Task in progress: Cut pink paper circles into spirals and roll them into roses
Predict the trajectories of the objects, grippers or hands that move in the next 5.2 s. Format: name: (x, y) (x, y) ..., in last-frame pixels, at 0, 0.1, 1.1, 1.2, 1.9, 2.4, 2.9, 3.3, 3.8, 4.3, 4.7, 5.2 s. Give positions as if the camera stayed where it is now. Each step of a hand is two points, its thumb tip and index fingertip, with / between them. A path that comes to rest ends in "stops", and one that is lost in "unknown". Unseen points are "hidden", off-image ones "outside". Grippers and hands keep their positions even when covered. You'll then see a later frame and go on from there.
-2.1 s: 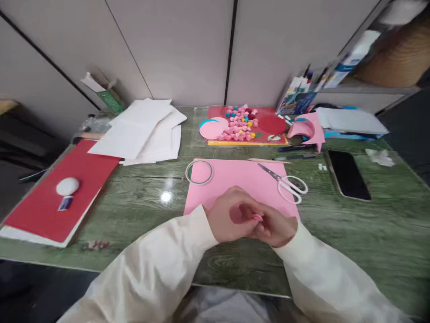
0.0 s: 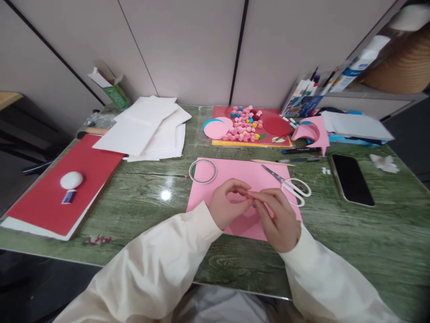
right hand: (259, 203)/(249, 194) (259, 202)/(250, 193) (258, 196)/(258, 205) (258, 196)/(258, 206) (255, 200)/(259, 203) (254, 200)/(257, 202) (254, 199)/(256, 200) (254, 199)/(257, 202) (253, 199)/(255, 204) (254, 200)/(253, 198) (252, 201)/(251, 200) (252, 201)/(250, 199)

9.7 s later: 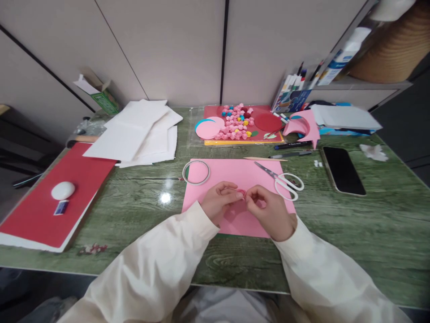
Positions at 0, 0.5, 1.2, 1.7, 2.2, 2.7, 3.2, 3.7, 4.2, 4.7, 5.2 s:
small pink rolled paper rose: (242, 194) (246, 196) (242, 192) (242, 193) (245, 196) (247, 199) (243, 194) (241, 198) (242, 204) (246, 210) (245, 206)
left hand: (243, 196)/(236, 188) (246, 201)/(240, 190) (241, 194)/(236, 184) (241, 196)/(237, 186) (243, 201)/(239, 189) (244, 203)/(241, 191) (242, 198)/(237, 188) (243, 204)/(240, 194) (240, 209)/(237, 199) (242, 220)/(247, 209) (243, 215)/(248, 208)
right hand: (248, 199)/(247, 201) (248, 197)/(249, 202) (248, 193)/(247, 198) (247, 195)/(248, 201) (245, 196)/(247, 206) (250, 191)/(249, 196) (328, 167)/(324, 161) (264, 192)/(263, 187) (244, 207)/(241, 212) (252, 212)/(248, 215) (246, 205)/(249, 213)

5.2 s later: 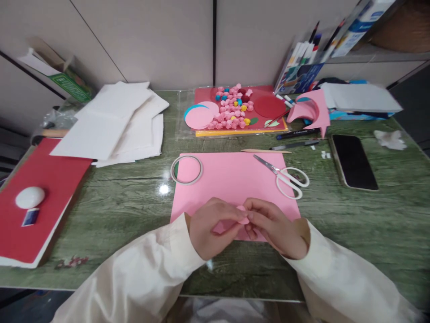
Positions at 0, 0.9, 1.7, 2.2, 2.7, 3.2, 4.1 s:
left hand: (240, 226)/(246, 220) (232, 214)/(241, 197) (235, 217)/(241, 194) (239, 228)/(241, 199) (237, 221)/(235, 195) (239, 210)/(231, 198) (234, 212)/(232, 203)
right hand: (244, 213)/(246, 221) (244, 211)/(241, 207) (246, 217)/(245, 212) (251, 218)/(249, 219) (249, 217)/(249, 218) (246, 215)/(246, 214) (245, 217)/(246, 215)

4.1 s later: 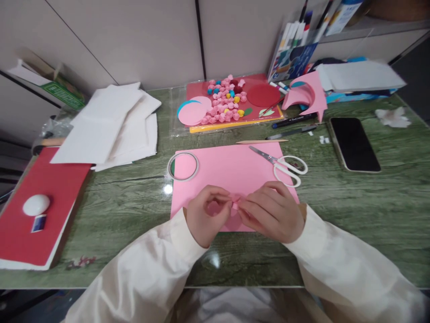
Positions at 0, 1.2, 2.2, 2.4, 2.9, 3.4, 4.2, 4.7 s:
left hand: (230, 204)/(227, 196) (229, 208)/(234, 199) (227, 211)/(239, 204) (227, 212)/(238, 204) (232, 218)/(239, 202) (234, 214)/(235, 199) (237, 209)/(233, 190) (237, 205)/(229, 190)

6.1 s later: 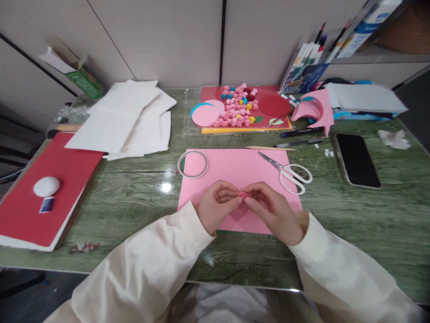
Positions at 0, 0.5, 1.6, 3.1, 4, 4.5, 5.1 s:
left hand: (245, 200)/(236, 192) (245, 203)/(236, 193) (245, 204)/(237, 195) (249, 207)/(240, 198) (250, 207)/(240, 200) (243, 202)/(243, 197) (249, 206)/(248, 195)
right hand: (247, 200)/(244, 193) (245, 202)/(234, 193) (245, 202)/(237, 193) (244, 203)/(240, 193) (246, 204)/(239, 196) (244, 203)/(239, 192) (244, 203)/(238, 198)

